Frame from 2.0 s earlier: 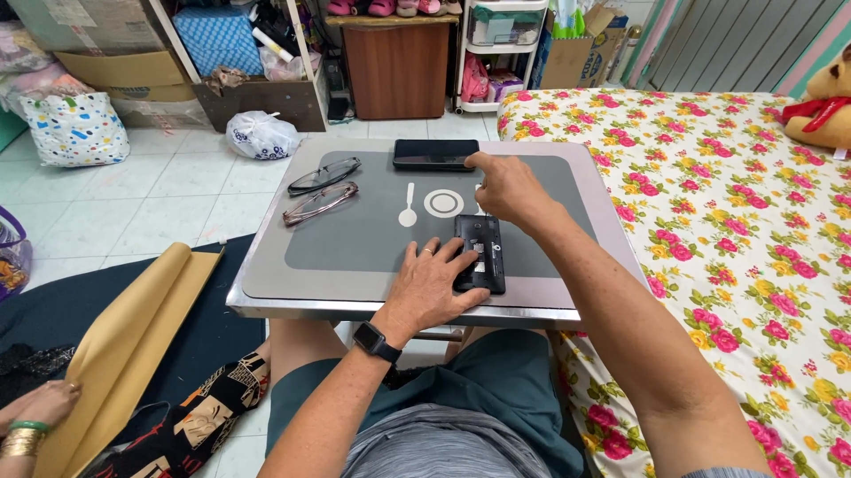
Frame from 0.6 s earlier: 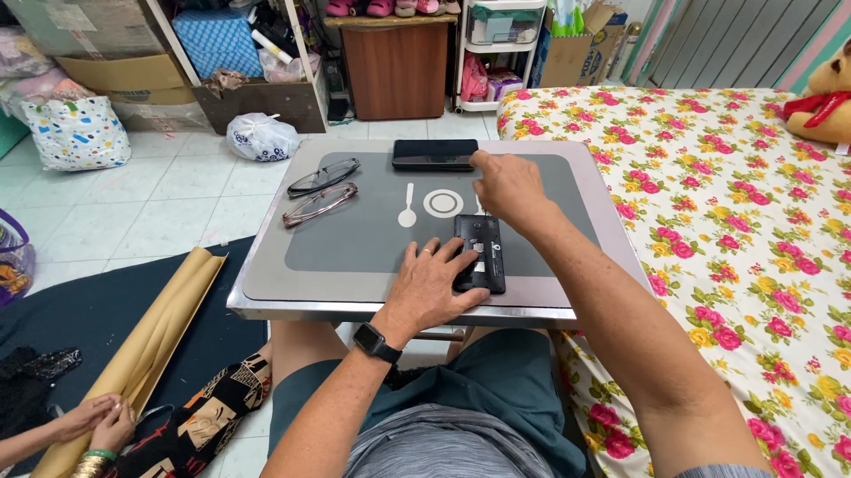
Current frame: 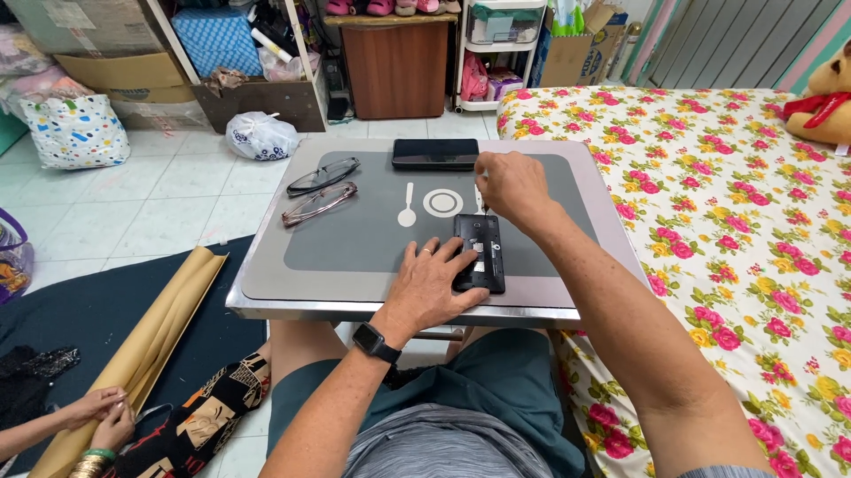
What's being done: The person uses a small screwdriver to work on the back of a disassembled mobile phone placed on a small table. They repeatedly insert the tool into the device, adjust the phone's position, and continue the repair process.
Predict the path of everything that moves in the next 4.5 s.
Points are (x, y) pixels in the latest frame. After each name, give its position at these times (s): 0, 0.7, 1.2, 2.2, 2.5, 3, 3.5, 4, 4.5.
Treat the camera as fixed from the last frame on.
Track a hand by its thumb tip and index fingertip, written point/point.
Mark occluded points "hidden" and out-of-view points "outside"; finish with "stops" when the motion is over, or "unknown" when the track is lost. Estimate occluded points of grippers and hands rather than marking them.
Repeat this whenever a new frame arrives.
small brass screwdriver: (484, 189) (484, 187) (484, 187) (496, 192) (494, 190) (502, 187) (498, 174) (509, 176) (510, 173)
left hand: (487, 292)/(476, 256) (487, 292)/(477, 256) (486, 294)/(476, 257) (471, 302)/(472, 263) (440, 240)/(442, 218) (471, 237)/(468, 213) (464, 217)/(458, 209) (471, 191)/(474, 178) (473, 184)/(475, 190)
right hand: (482, 179)/(478, 169) (484, 178)/(476, 166) (483, 178)/(478, 167) (493, 178)/(488, 169) (486, 178)/(478, 165) (500, 179)/(489, 170) (507, 161)/(501, 156) (523, 163)/(516, 157) (523, 160)/(514, 157)

